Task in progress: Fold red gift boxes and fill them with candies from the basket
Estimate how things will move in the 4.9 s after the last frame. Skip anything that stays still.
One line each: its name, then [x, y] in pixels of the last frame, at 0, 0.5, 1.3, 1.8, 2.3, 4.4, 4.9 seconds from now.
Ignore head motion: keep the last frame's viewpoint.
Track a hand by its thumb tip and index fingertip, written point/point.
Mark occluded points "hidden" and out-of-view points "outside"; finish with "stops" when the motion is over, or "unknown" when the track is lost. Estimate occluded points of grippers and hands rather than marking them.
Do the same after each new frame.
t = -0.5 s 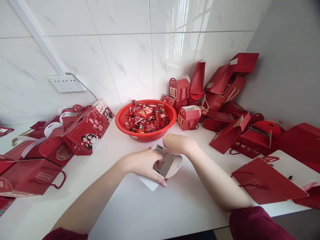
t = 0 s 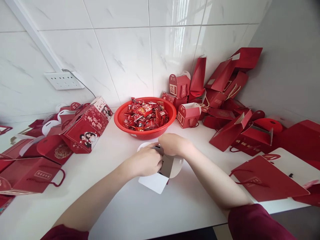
red gift box with gold emblem and cord handles: [164, 167] [162, 168] [159, 170] [157, 132] [158, 129] [167, 144] [167, 138]
left hand: [163, 161]/[161, 169] [160, 165]/[156, 175] [162, 161]/[159, 167] unknown

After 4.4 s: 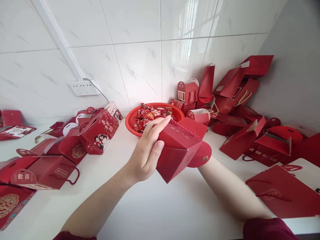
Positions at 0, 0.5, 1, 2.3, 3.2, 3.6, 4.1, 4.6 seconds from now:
red gift box with gold emblem and cord handles: [179, 147] [179, 141] [167, 138] [158, 157] stops
left hand: [162, 141]/[172, 118] [161, 143]/[160, 112] [149, 121]/[164, 120] [141, 115]/[139, 113] [149, 116]/[150, 115] [144, 108]/[144, 114] [146, 106]/[146, 111] [146, 120]/[146, 123]

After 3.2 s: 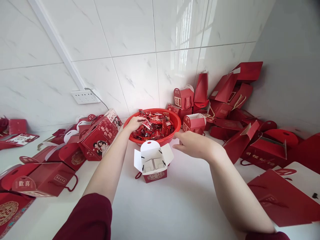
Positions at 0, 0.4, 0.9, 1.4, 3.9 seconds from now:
left hand: [147, 122]/[148, 121] [142, 115]/[142, 120] [143, 113]/[143, 117] [144, 126]/[143, 129] [145, 128]/[144, 131]
right hand: [177, 144]/[174, 141] [176, 145]/[176, 143] [175, 146]/[174, 144] [175, 132]/[177, 137] [162, 158]/[156, 152]

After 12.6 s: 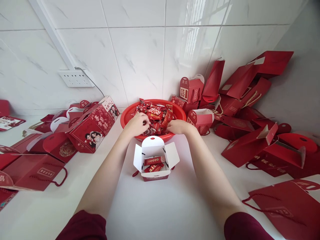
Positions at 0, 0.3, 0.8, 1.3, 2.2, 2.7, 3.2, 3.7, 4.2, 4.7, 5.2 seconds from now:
red gift box with gold emblem and cord handles: [155, 161] [155, 161] [155, 161] [155, 161] [155, 161] [155, 161] [155, 162] [154, 163] [155, 165] [152, 171] [112, 176]
bright red candy packet: hidden hidden [154, 128] [166, 108] [156, 146] [155, 170] [155, 170] hidden hidden hidden hidden
left hand: [148, 125]/[149, 126] [147, 123]/[148, 125] [146, 121]/[147, 124] [144, 123]/[149, 123] [140, 117]/[145, 116] [126, 153]/[134, 139] [147, 180]/[151, 154] [144, 171]/[153, 163] [143, 168]/[148, 149] [146, 170]/[154, 164] [123, 185]/[126, 163]

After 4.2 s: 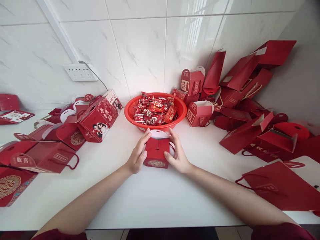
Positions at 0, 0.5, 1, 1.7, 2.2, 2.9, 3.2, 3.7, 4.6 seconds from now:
red gift box with gold emblem and cord handles: [157, 151] [154, 156] [119, 160] [85, 155] [83, 149] [25, 213] [21, 202] [23, 189] hidden
left hand: [147, 151]/[151, 135] [149, 153]/[156, 148] [130, 166]/[131, 148] [86, 157]/[89, 143] [84, 149]/[86, 137] [10, 231]/[26, 205] [12, 209]/[11, 190] [23, 192]/[16, 177] [170, 149]/[174, 138]
right hand: [164, 152]/[169, 131] [161, 159]/[155, 151] [156, 180]/[144, 176] [158, 174]/[147, 169] [159, 173]/[148, 168] [159, 174]/[148, 168] [159, 172]/[148, 167] [159, 171]/[148, 166] [279, 150]/[276, 141]

